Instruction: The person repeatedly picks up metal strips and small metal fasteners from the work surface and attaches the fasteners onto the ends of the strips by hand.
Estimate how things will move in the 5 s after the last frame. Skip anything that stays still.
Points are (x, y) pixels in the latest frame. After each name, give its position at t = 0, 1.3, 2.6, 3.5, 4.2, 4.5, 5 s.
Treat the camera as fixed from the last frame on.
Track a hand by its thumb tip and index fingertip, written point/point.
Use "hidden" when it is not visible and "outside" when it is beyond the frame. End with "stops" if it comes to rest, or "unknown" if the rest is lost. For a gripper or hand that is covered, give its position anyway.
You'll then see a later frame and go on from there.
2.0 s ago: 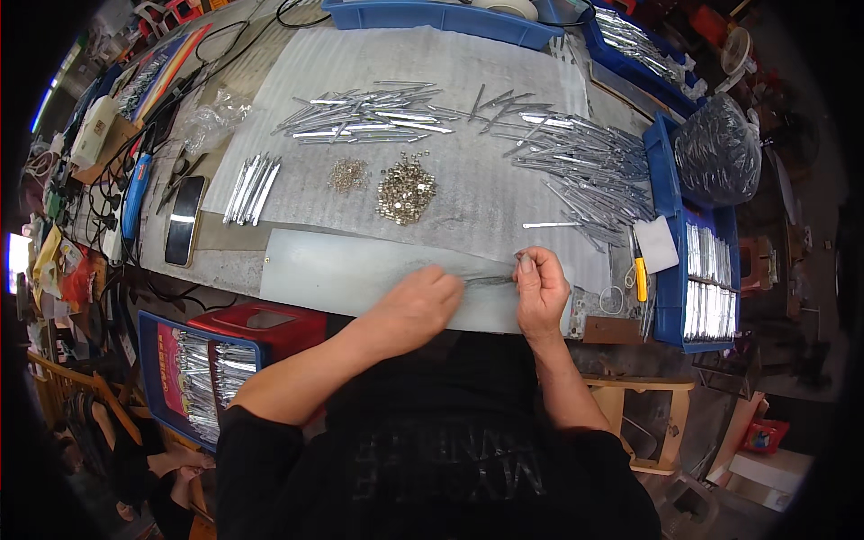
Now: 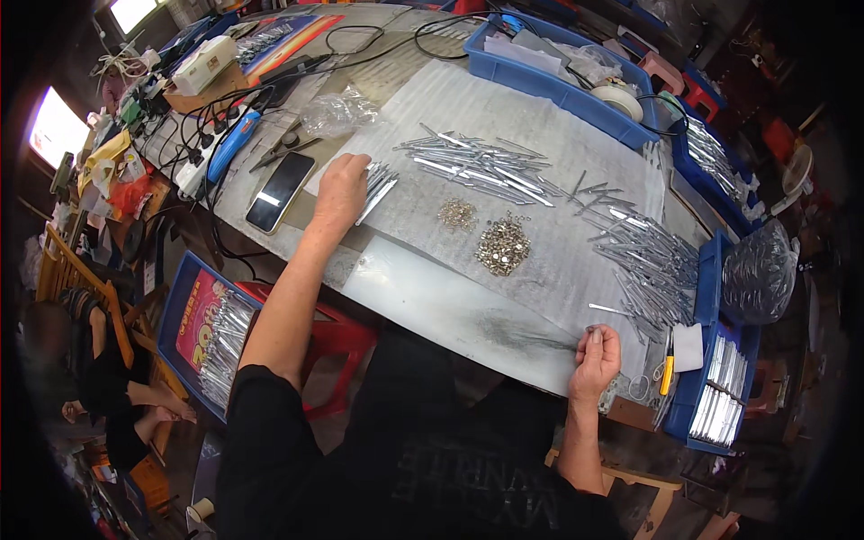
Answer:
silver metal strip: hidden (512, 227) (473, 279) (474, 280) (476, 277) (484, 285) (490, 292)
left hand: (365, 171)/(370, 163) (482, 232)/(480, 226) (460, 290)/(462, 283) (460, 288)/(462, 282) (468, 288)/(467, 276) (474, 293)/(476, 281) (482, 303)/(490, 295)
right hand: (597, 330)/(590, 328) (591, 330)/(584, 328) (487, 217)/(483, 214) (486, 228)/(489, 229) (500, 274)/(499, 274) (499, 290)/(498, 296) (503, 298)/(500, 302)

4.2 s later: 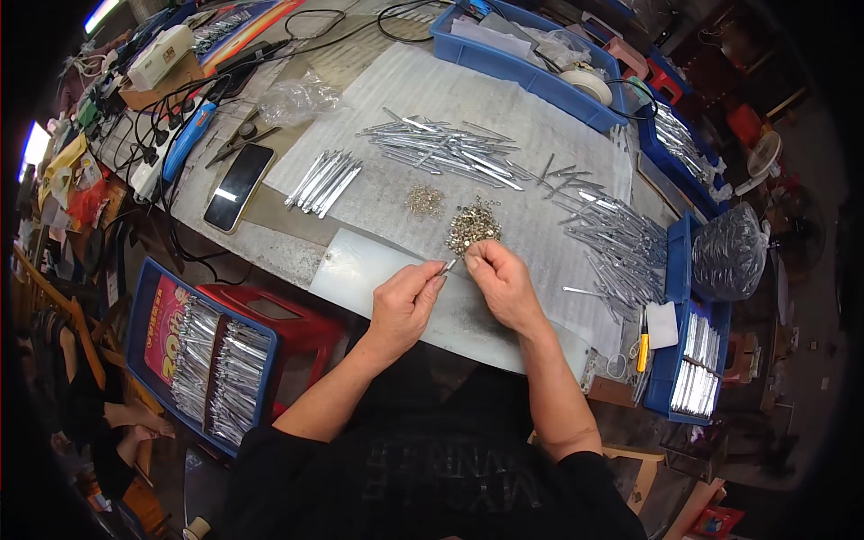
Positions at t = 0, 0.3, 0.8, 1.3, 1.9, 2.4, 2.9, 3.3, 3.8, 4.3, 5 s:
silver metal strip: (448, 266) (458, 273) (463, 281) stops
left hand: (441, 278)/(439, 265) (448, 282)/(449, 270) (457, 292)/(463, 283) (461, 294)/(467, 285) stops
right hand: (472, 261)/(472, 262) (473, 278)/(472, 284) (478, 286)/(474, 290) (477, 286)/(475, 291) (475, 285)/(477, 287) (478, 283)/(474, 282) (484, 277)/(481, 282) (514, 256)/(513, 252) (500, 238)/(502, 237) (511, 245)/(513, 242) (504, 239)/(507, 239)

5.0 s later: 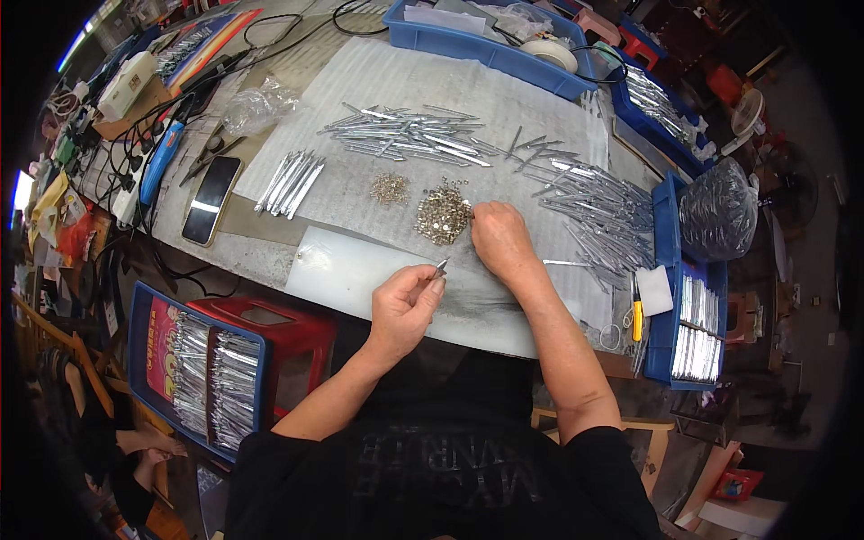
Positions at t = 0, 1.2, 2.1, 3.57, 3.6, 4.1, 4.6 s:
silver metal strip: (441, 266) (456, 273) (458, 270) (461, 273) stops
left hand: (438, 282)/(442, 275) (446, 288)/(451, 271) (448, 285)/(452, 267) (453, 291)/(459, 273) stops
right hand: (477, 219)/(481, 218) (465, 273)/(460, 272) (466, 264)/(454, 274) (472, 263)/(474, 262) (470, 264)/(472, 264) (475, 265)/(477, 264) (466, 275)/(471, 275)

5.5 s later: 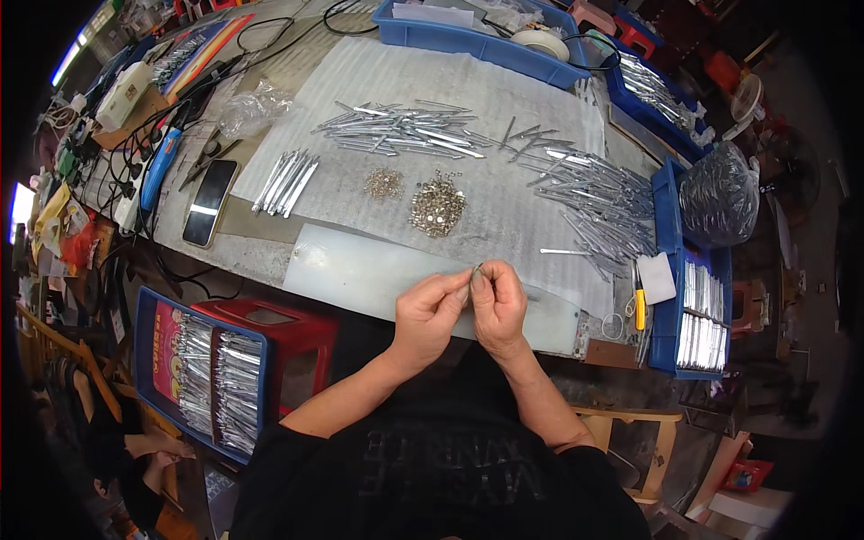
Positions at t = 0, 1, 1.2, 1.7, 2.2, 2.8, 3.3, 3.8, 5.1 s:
silver metal strip: (474, 271) (487, 279) (485, 280) (452, 294) hidden hidden hidden (296, 159) hidden
left hand: (463, 288)/(468, 273) (480, 293)/(485, 278) (469, 290)/(479, 277) (423, 315)/(448, 295) (498, 313)/(511, 296) (488, 320)/(497, 306) (345, 201)/(357, 186) (288, 169)/(290, 162) (396, 148)/(386, 152)
right hand: (476, 272)/(478, 277) (492, 276)/(492, 282) (496, 277)/(495, 277) (539, 282)/(531, 280) (550, 280)/(538, 280) (552, 279)/(538, 279) (560, 279)/(546, 279) unknown

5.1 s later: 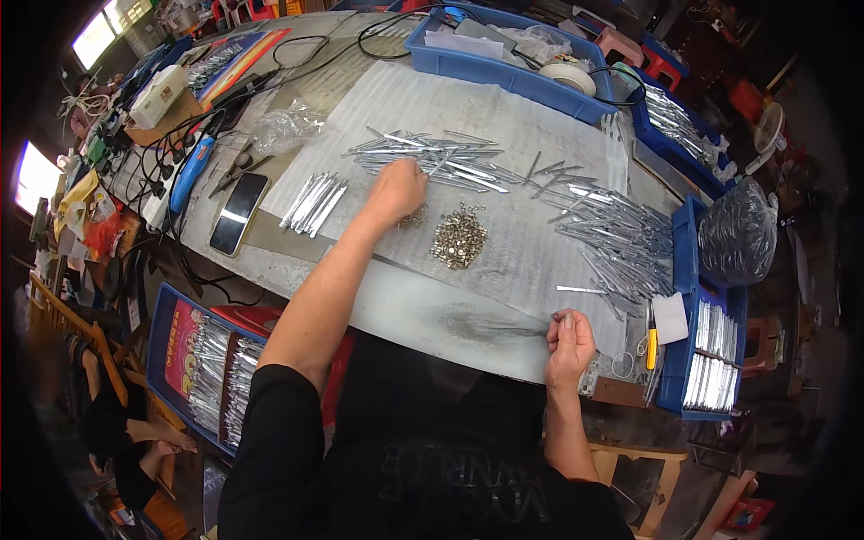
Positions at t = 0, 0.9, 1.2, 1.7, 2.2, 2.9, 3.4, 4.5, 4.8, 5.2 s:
silver metal strip: (435, 169) (482, 309) (471, 303) (434, 270) (434, 272) (434, 273) (441, 274) (445, 282) stops
left hand: (424, 176)/(414, 179) (452, 325)/(449, 316) (462, 312)/(463, 302) (426, 282)/(426, 278) (427, 280)/(429, 276) (429, 280)/(428, 275) (433, 284)/(434, 276) (437, 291)/(443, 289) stops
right hand: (569, 314)/(556, 315) (513, 291)/(502, 287) (486, 286)/(478, 287) (450, 215)/(451, 212) (444, 218)/(444, 222) (457, 261)/(459, 259) (451, 281)/(453, 281) stops

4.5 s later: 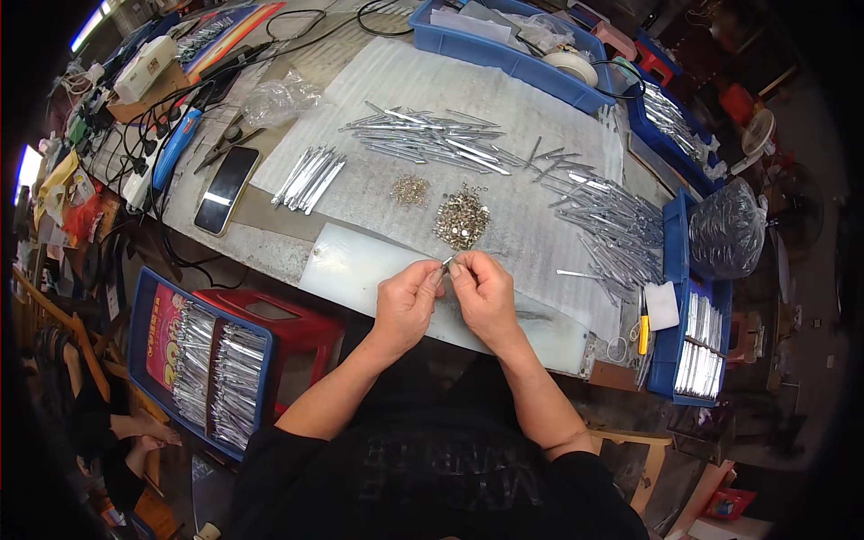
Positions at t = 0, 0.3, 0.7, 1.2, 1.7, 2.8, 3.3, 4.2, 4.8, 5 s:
right hand: (454, 266)/(457, 268) (453, 264)/(457, 264) (455, 265)/(454, 264) (464, 252)/(464, 262) (461, 254)/(464, 262) (509, 232)/(510, 226) (489, 232)/(490, 230) (500, 236)/(502, 235) stops

